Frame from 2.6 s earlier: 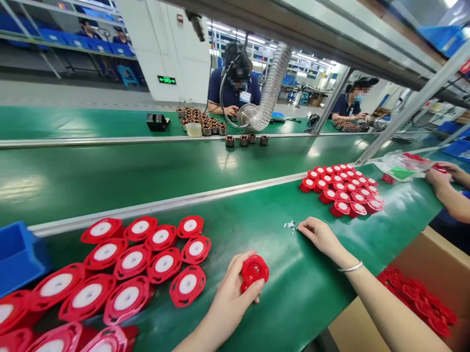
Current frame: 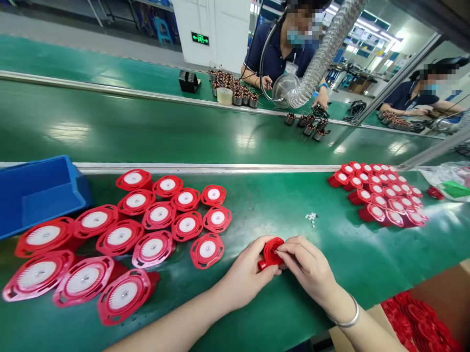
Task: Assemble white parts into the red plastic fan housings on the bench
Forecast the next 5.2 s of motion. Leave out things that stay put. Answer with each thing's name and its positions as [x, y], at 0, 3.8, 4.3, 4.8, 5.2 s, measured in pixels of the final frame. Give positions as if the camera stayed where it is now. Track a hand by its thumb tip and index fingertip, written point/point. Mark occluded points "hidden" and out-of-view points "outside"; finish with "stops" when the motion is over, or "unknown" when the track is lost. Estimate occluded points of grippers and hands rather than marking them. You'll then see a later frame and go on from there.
right hand: [283, 255]/[277, 254] [341, 296]/[342, 290] unknown

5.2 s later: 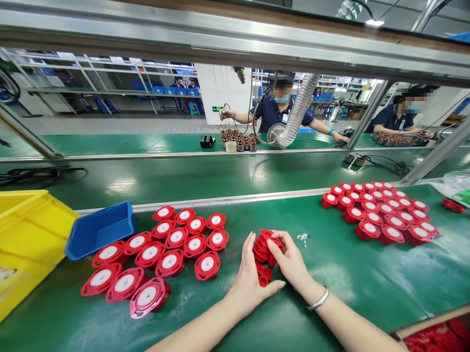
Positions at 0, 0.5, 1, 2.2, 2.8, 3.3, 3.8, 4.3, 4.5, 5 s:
red plastic cover: hidden hidden [286, 242] [270, 284] [269, 282] stops
stack of red plastic covers: [266, 251] [268, 248] [263, 229] stops
left hand: [281, 283]/[255, 236] [269, 252]/[279, 232] [272, 247]/[280, 224] [282, 295]/[280, 276] [277, 295]/[279, 272] [274, 298]/[278, 276] [275, 292]/[276, 271] [280, 294]/[281, 273] stops
right hand: [270, 241]/[272, 239] [270, 247]/[275, 248] [282, 248]/[290, 252] [305, 246]/[304, 249] [277, 282]/[275, 290] [274, 283]/[268, 285] [296, 255]/[296, 261] [307, 235]/[309, 240] [310, 232]/[311, 235] [309, 231]/[310, 238]

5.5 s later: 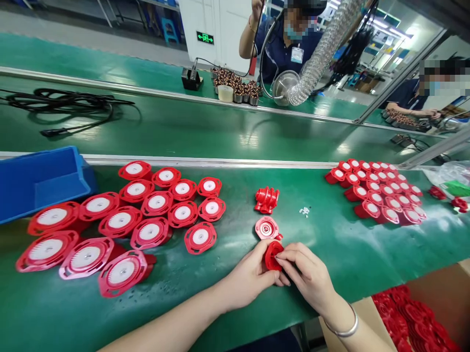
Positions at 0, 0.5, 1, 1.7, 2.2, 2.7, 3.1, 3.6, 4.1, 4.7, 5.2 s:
red plastic cover: [274, 256] [271, 257] [270, 258] [378, 250] [433, 246] hidden hidden hidden hidden hidden hidden
red plastic cover: [267, 229] [267, 229] [267, 229] [267, 229] [267, 234] [267, 239] [267, 244] [273, 256] [273, 254] [272, 254] [273, 247]
left hand: [288, 276]/[283, 257] [283, 280]/[284, 253] [281, 282]/[283, 249] unknown
right hand: [280, 261]/[275, 259] [287, 272]/[273, 259] [290, 275]/[280, 255] [276, 300]/[267, 278] [424, 232]/[429, 233] [365, 220]/[365, 212] [312, 215]/[310, 218] [310, 218]/[306, 220] [282, 258]/[276, 262] [280, 258]/[272, 259] [317, 207]/[313, 208]

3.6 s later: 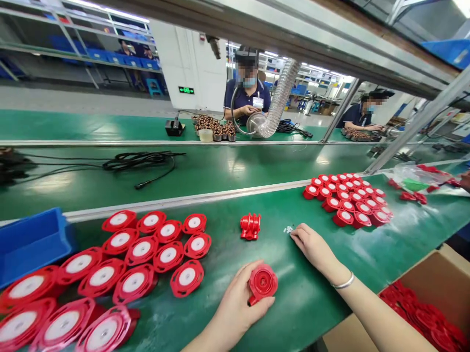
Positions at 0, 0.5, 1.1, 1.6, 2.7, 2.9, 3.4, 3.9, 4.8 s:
red plastic cover: [262, 282] [261, 278] [261, 279] [260, 271] [258, 272] [258, 272] [257, 271] [258, 272] [258, 279]
left hand: [269, 299]/[265, 266] [269, 296]/[268, 267] [263, 296]/[266, 261] [270, 285]/[265, 259] [268, 291]/[268, 265] [268, 292]/[267, 263] [267, 290]/[266, 264] [268, 290]/[266, 263] [264, 272]/[266, 275]
right hand: [292, 235]/[291, 238] [267, 281]/[263, 286] [267, 282]/[260, 285] [296, 224]/[294, 225] [269, 274]/[259, 273] [269, 278]/[257, 272] [274, 288]/[259, 271] [275, 289]/[261, 270] [284, 294]/[275, 272]

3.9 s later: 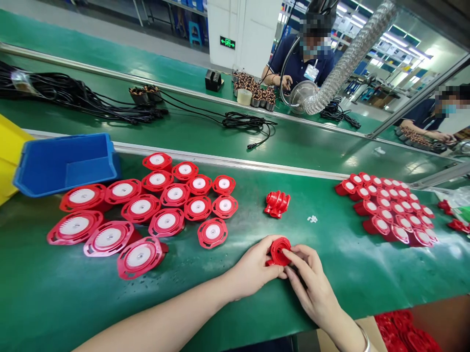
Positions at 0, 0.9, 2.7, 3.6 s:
left hand: [290, 272]/[289, 246] [291, 255]/[289, 257] unknown
right hand: [292, 272]/[285, 250] [304, 281]/[301, 258] [430, 261]/[435, 253] [275, 207]/[275, 196]

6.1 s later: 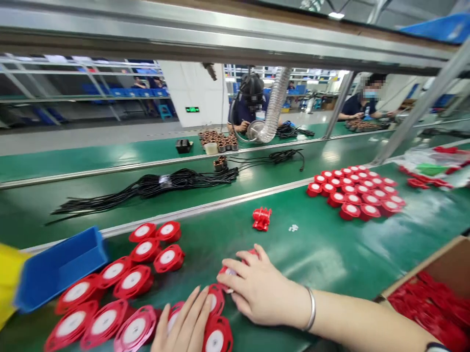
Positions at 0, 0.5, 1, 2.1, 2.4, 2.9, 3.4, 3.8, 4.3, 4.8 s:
red fan housing: [231, 277] [335, 237] [404, 211] [419, 213] [430, 216] [333, 268] [266, 274] [271, 268] stops
red fan housing: [249, 259] [334, 237] [386, 206] [406, 217] stops
red fan housing: hidden hidden [327, 294] [339, 214] [337, 212] hidden hidden hidden hidden hidden
red fan housing: hidden hidden [323, 264] [333, 202] [332, 200] hidden hidden hidden hidden hidden
red fan housing: hidden hidden [298, 258] [321, 199] [316, 198] hidden hidden hidden hidden hidden
white impeller with black rotor: hidden hidden hidden [424, 209] [437, 212] [342, 262] [259, 274] [265, 259] [275, 251] [277, 247]
right hand: [232, 296]/[219, 280] [336, 241]/[330, 229] [407, 210]/[409, 208] [418, 219]/[429, 206] [424, 211]/[432, 207] [337, 280]/[336, 252] [261, 282]/[256, 276] [267, 266]/[266, 261] [275, 248]/[275, 248] [279, 241]/[276, 247]

